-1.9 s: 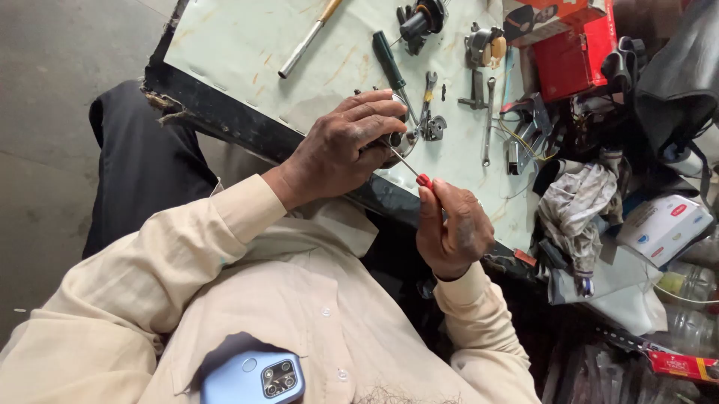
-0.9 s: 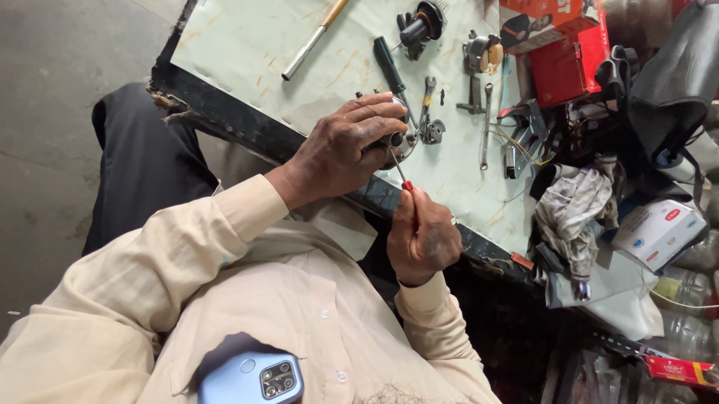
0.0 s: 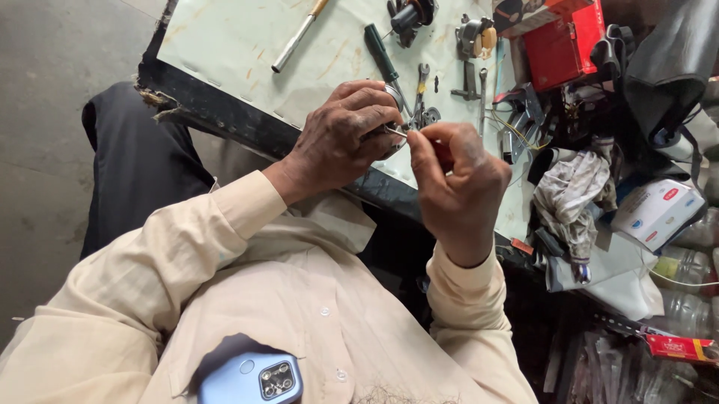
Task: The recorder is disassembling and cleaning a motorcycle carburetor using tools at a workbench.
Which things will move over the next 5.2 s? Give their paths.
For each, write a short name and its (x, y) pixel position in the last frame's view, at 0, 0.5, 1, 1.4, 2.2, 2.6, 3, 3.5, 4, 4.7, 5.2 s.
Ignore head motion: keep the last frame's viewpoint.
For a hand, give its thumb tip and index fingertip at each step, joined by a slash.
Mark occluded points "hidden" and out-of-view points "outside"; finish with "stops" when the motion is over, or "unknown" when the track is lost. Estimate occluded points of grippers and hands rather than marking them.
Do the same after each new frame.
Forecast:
red-handled screwdriver: (413, 138) (411, 134) (412, 145) (402, 148) (398, 156) (399, 155) (409, 159) (411, 158) (414, 163) (417, 165) (417, 168)
round metal throttle cam with shaft: (428, 117) (428, 117) (428, 117) (428, 117) (443, 132) (422, 132) (408, 135) (406, 134) (405, 134) (403, 132) (400, 130)
right hand: (415, 133)/(423, 137) (410, 132)/(416, 135) (408, 167)/(424, 132) (441, 133)/(450, 118) (453, 148)/(444, 113) (429, 146)/(424, 113) (408, 154)/(406, 123) (392, 157)/(401, 117) (404, 155)/(408, 120) (401, 155)/(402, 116) (401, 145)/(398, 109)

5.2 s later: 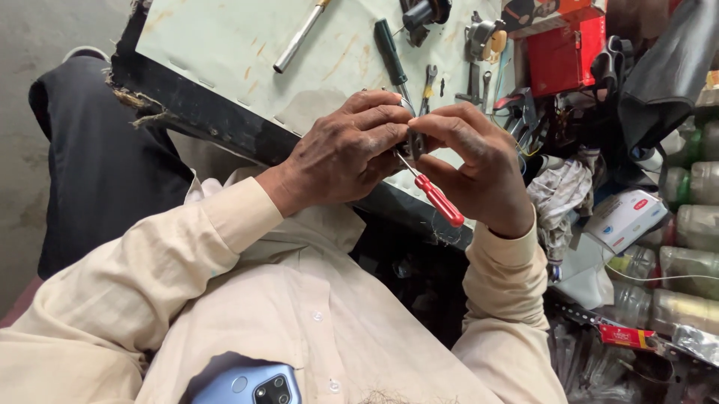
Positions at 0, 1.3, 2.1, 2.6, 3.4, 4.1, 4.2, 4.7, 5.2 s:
red-handled screwdriver: (425, 183) (423, 187) (418, 189) (426, 197) (435, 197) (487, 164) (461, 163) (441, 166) (441, 166)
left hand: (406, 161)/(410, 134) (407, 160)/(418, 127) (406, 159)/(416, 124) (400, 154)/(411, 129) (401, 164)/(411, 132) (403, 162)/(411, 134) (408, 165)/(407, 137) (401, 162)/(409, 131) (399, 165)/(395, 125)
right hand: (411, 158)/(414, 123) (419, 164)/(414, 126) (412, 171)/(405, 123) (397, 193)/(412, 174) (424, 196)/(436, 183) (453, 150)/(460, 130) (411, 158)/(429, 122) (405, 163)/(414, 124) (407, 165)/(412, 126)

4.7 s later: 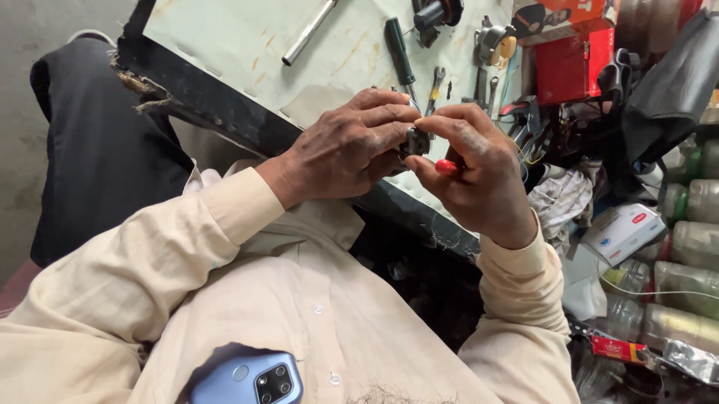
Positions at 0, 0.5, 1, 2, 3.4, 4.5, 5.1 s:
red-handled screwdriver: (446, 167) (445, 167) (434, 178) (441, 163) (467, 115) hidden (478, 123)
left hand: (405, 162)/(415, 131) (403, 165)/(401, 125) (395, 161)/(405, 131) (394, 161)/(412, 126) (396, 161)/(393, 135) (399, 161)/(402, 136) (396, 161)/(393, 136)
right hand: (409, 163)/(421, 124) (411, 165)/(419, 127) (409, 169)/(416, 126) (406, 171)/(409, 128) (478, 94)/(442, 96) (469, 91)/(429, 142) (522, 86)/(460, 118)

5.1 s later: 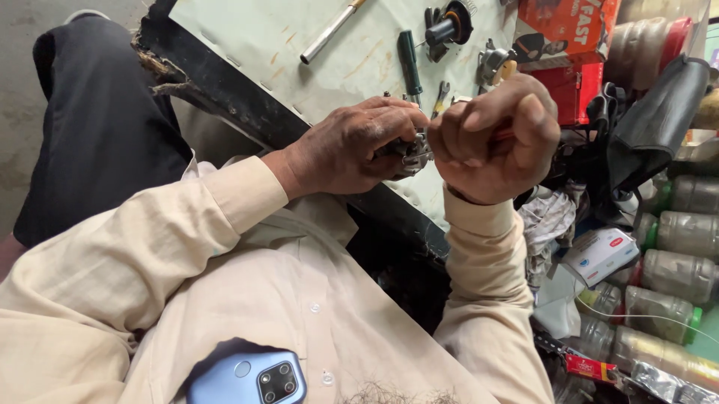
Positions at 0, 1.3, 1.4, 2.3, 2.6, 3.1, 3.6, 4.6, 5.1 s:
red-handled screwdriver: (498, 135) (497, 143) (496, 144) (487, 154) (478, 162) (471, 163) (470, 174) (467, 158) (469, 159)
left hand: (405, 166)/(406, 141) (420, 176)/(430, 127) (419, 173)/(430, 128) (414, 173)/(425, 125) (412, 164)/(425, 123) (412, 162)/(422, 126) (412, 166)/(422, 131) (407, 163)/(424, 132) (414, 163)/(422, 132)
right hand: (543, 104)/(482, 129) (564, 125)/(509, 128) (565, 131)/(510, 130) (557, 146)/(504, 134) (546, 164)/(494, 139) (532, 159)/(481, 141) (529, 176)/(479, 156) (533, 149)/(476, 134) (537, 153)/(482, 138)

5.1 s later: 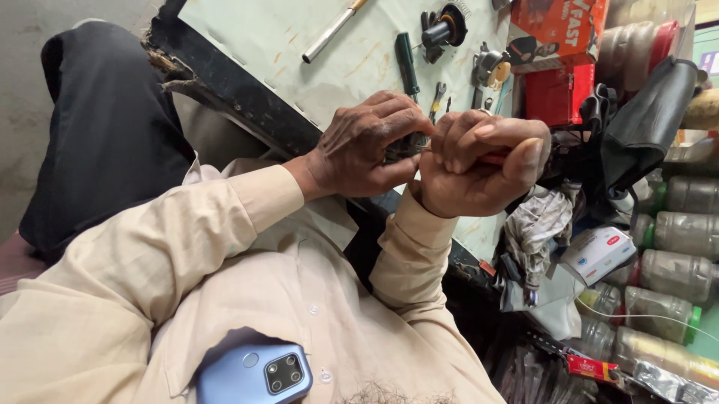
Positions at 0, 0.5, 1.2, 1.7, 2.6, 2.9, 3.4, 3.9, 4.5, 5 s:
metal carburetor body: (402, 144) (402, 140) (405, 141) (407, 137) (417, 126) (428, 132) (436, 132) stops
red-handled screwdriver: (476, 158) (476, 170) (477, 181) (498, 157) (462, 167) (459, 177) (466, 186) (458, 192) (448, 196) (453, 193)
round metal throttle cam with shaft: (419, 144) (419, 139) (421, 142) (422, 140) (438, 136) (445, 147) (452, 155) (451, 161) (442, 166) (449, 164)
left hand: (420, 160)/(429, 130) (426, 159)/(425, 124) (426, 157)/(428, 125) (428, 153)/(434, 123) (402, 162)/(422, 100) (423, 159)/(438, 114) (430, 160)/(459, 117) (434, 170)/(461, 128) (441, 163)/(453, 136) (432, 167)/(458, 128)
right hand: (544, 153)/(490, 137) (542, 176)/(491, 156) (533, 191)/(490, 170) (460, 129)/(468, 119) (435, 151)/(449, 122) (438, 161)/(451, 133) (442, 168)/(448, 143) (437, 175)/(452, 145) (426, 180)/(443, 153) (437, 173)/(445, 146)

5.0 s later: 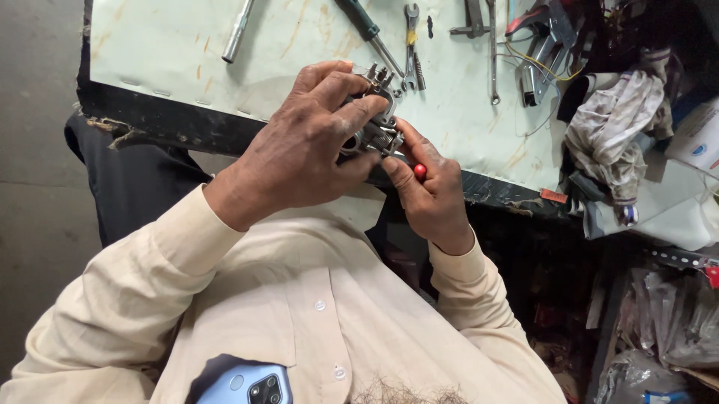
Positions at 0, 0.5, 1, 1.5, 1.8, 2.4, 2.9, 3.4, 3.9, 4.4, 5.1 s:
metal carburetor body: (368, 116) (382, 114) (397, 107) (385, 107) (387, 111) (391, 117) (395, 119) (400, 128) (399, 133) (403, 137) (407, 144)
red-handled screwdriver: (419, 172) (439, 155) (470, 116) (512, 172) (456, 169) (467, 149) (467, 141) (445, 143) (442, 151) (445, 154) (476, 145)
round metal throttle cam with shaft: (395, 144) (407, 126) (422, 100) (403, 91) (404, 98) (409, 106) (413, 109) (417, 121) (417, 128) (417, 131) (420, 139)
left hand: (370, 157)/(380, 101) (393, 144)/(399, 95) (393, 146)/(421, 76) (406, 150)/(408, 59) (400, 154)/(407, 58) (404, 159)/(418, 74) (406, 156)/(421, 92) (405, 164)/(421, 104) (406, 159)/(425, 104) (405, 159)/(419, 112) (403, 165)/(418, 127)
right hand: (386, 159)/(394, 119) (407, 142)/(409, 106) (451, 96)/(427, 94) (511, 151)/(501, 157) (460, 175)/(454, 156) (458, 151)/(456, 136) (456, 149)/(447, 136) (442, 152)/(435, 140) (440, 160)/(431, 151) (444, 159)/(434, 151) (467, 156)/(459, 148)

